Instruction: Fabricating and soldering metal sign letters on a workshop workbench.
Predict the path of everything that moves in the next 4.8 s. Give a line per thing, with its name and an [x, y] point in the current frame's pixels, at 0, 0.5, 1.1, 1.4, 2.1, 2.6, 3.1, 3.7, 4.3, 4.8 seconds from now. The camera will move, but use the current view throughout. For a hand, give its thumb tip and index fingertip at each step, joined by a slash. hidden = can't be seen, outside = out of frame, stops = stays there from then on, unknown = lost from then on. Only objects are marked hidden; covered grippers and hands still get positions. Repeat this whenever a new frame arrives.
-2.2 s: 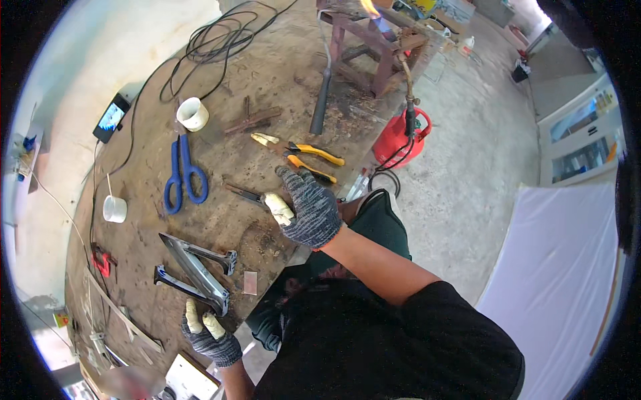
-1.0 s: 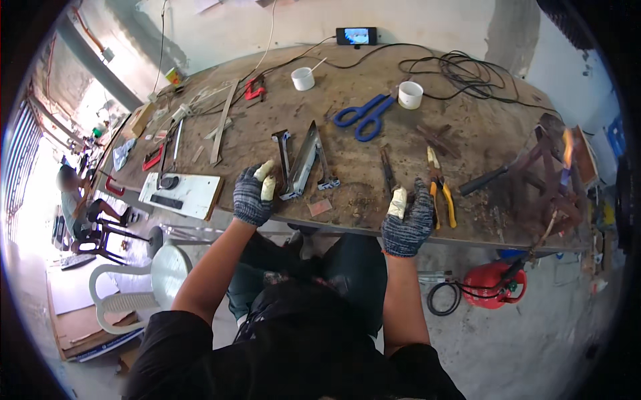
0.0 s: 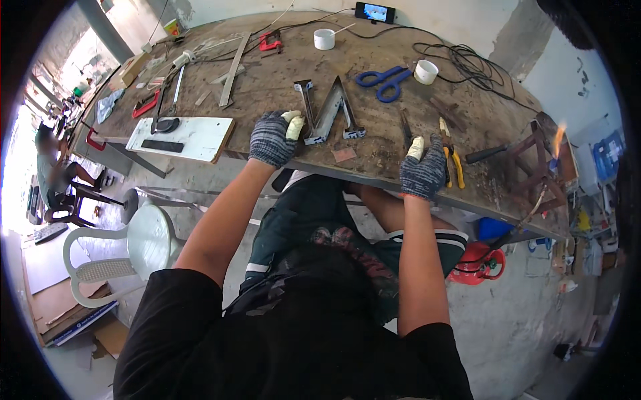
left hand: [299, 120]/[296, 115] [302, 124]/[299, 119] [304, 128]/[304, 119] [292, 128]/[293, 122] [305, 133]/[305, 123] [307, 141]/[305, 117] [320, 150]/[321, 134] [325, 150]/[326, 133] [315, 140]/[320, 122] [322, 139]/[325, 121]
right hand: [419, 140]/[434, 138] [421, 144]/[437, 140] [426, 156]/[439, 150] [415, 151]/[429, 145] [429, 159]/[439, 153] [421, 157]/[434, 149] [421, 160]/[433, 150] [417, 162]/[431, 151] [407, 155]/[419, 147] [410, 153]/[423, 147]

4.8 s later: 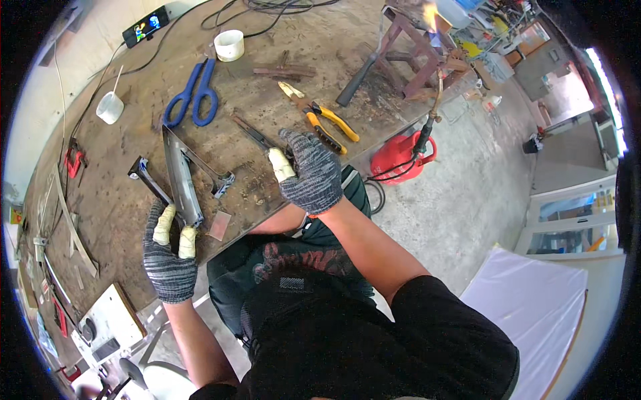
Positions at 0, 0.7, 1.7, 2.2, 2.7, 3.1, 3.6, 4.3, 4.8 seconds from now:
soldering iron with black handle: [365, 68] [365, 68] [365, 68] [375, 63] [374, 60] [217, 190] [204, 203] [207, 211] [208, 212]
right hand: [275, 156]/[283, 137] [275, 156]/[282, 138] [283, 151]/[289, 136] [360, 73]/[371, 75] [374, 83]/[374, 85] [260, 211]/[253, 189] [243, 233]/[239, 207] [245, 242]/[240, 213] [250, 243]/[240, 214]

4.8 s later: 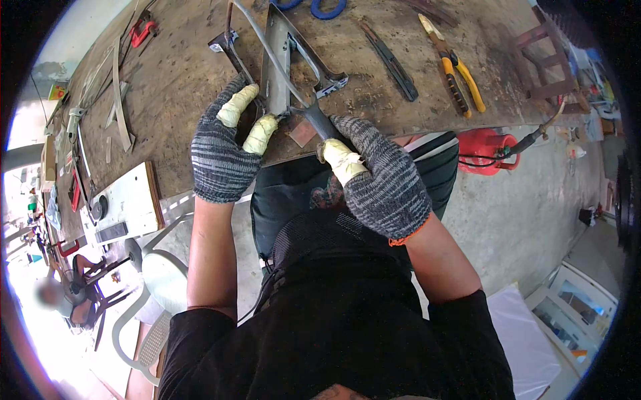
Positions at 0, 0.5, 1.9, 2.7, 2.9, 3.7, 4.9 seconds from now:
soldering iron with black handle: [306, 107] [308, 111] [316, 98] [396, 66] [486, 83] [499, 35] [511, 36]
left hand: [268, 118]/[254, 88] [264, 118]/[254, 89] [263, 118]/[251, 91] [261, 116]/[240, 84] [240, 117]/[224, 87] [243, 114]/[226, 87] [202, 18]/[159, 15]
right hand: [339, 163]/[340, 126] [335, 168]/[338, 132] [346, 150]/[348, 118] [418, 152]/[415, 122] [460, 117]/[456, 94] [485, 21]/[482, 29] outside

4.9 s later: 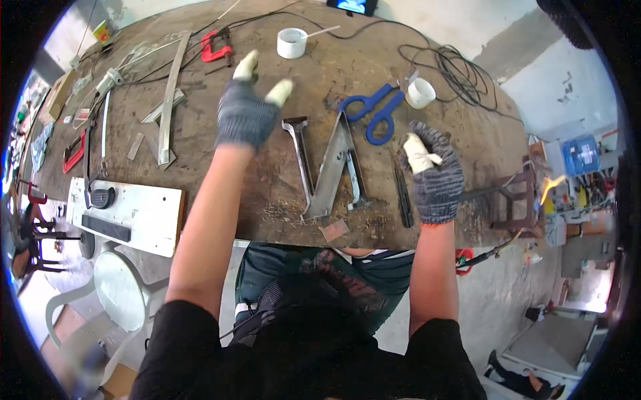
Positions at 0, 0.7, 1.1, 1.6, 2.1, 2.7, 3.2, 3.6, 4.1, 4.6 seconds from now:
white plastic cup of green flux: [291, 43] [294, 37] [305, 108] [257, 134] [278, 153] [249, 146] stops
thin white applicator stick: [317, 34] [317, 34] [327, 109] [363, 137] [285, 158] [316, 140] hidden hidden hidden hidden
left hand: [285, 90]/[251, 58] [308, 52]/[280, 16] [319, 130]/[287, 59] [277, 154]/[241, 99] [288, 175]/[264, 112] [265, 164]/[232, 115] stops
right hand: [407, 146]/[413, 132] [389, 179]/[397, 154] [351, 139]/[369, 118] [385, 188]/[395, 168] [325, 191]/[329, 167] [355, 165]/[361, 150] [330, 144]/[332, 145] [322, 127]/[330, 128] [321, 153]/[330, 145] [323, 162]/[328, 154]

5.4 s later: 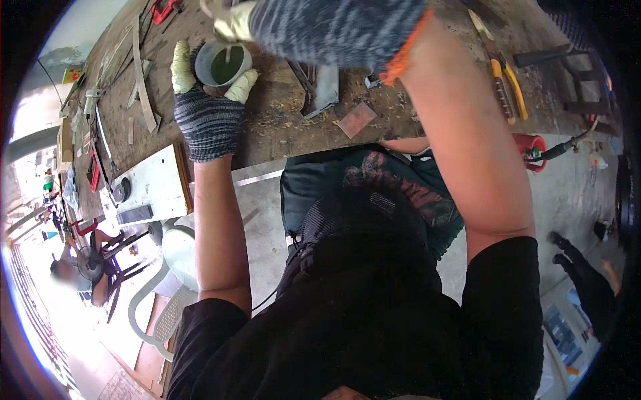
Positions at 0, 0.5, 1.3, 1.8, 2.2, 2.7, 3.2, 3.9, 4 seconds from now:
white plastic cup of green flux: [223, 64] [224, 60] [223, 61] [220, 64] [222, 52] [213, 48] stops
thin white applicator stick: [228, 52] hidden hidden hidden hidden [225, 18] stops
left hand: [252, 77]/[188, 45] [256, 73]/[194, 39] [251, 75]/[190, 43] [249, 75]/[187, 46] [239, 68]/[185, 44] [237, 87]/[164, 75] [246, 124]/[177, 114] [244, 129]/[186, 113] [241, 131]/[187, 113]
right hand: [261, 30]/[273, 22] outside [291, 12]/[324, 10] [276, 5]/outside [219, 41]/[238, 29] outside outside outside outside

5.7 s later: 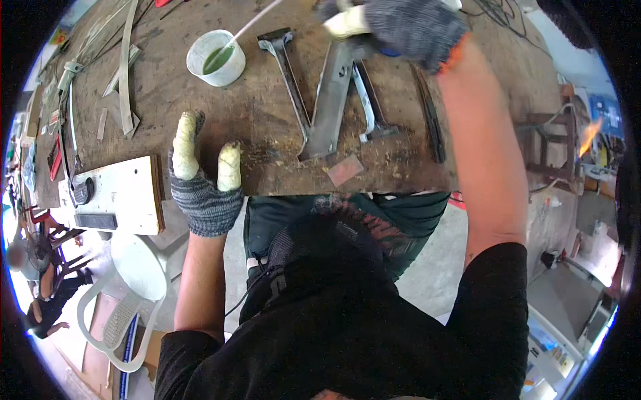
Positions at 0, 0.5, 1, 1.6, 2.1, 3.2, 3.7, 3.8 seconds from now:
soldering iron with black handle: [536, 126] [536, 126] [536, 126] [544, 142] [547, 148] [532, 130] [542, 141] [540, 141]
left hand: [226, 148]/[189, 117] [224, 140]/[187, 110] [222, 143]/[185, 113] [225, 140]/[191, 108] [207, 132]/[175, 100] [150, 47]/[153, 49] [152, 34]/[161, 40] [150, 35]/[159, 41]
right hand: [345, 31]/[350, 27] [311, 48]/[314, 44] [286, 40]/[292, 36] [499, 99]/[512, 102] [521, 127]/[521, 121] [507, 116]/[508, 115] [517, 120]/[515, 130] [516, 119]/[513, 129]

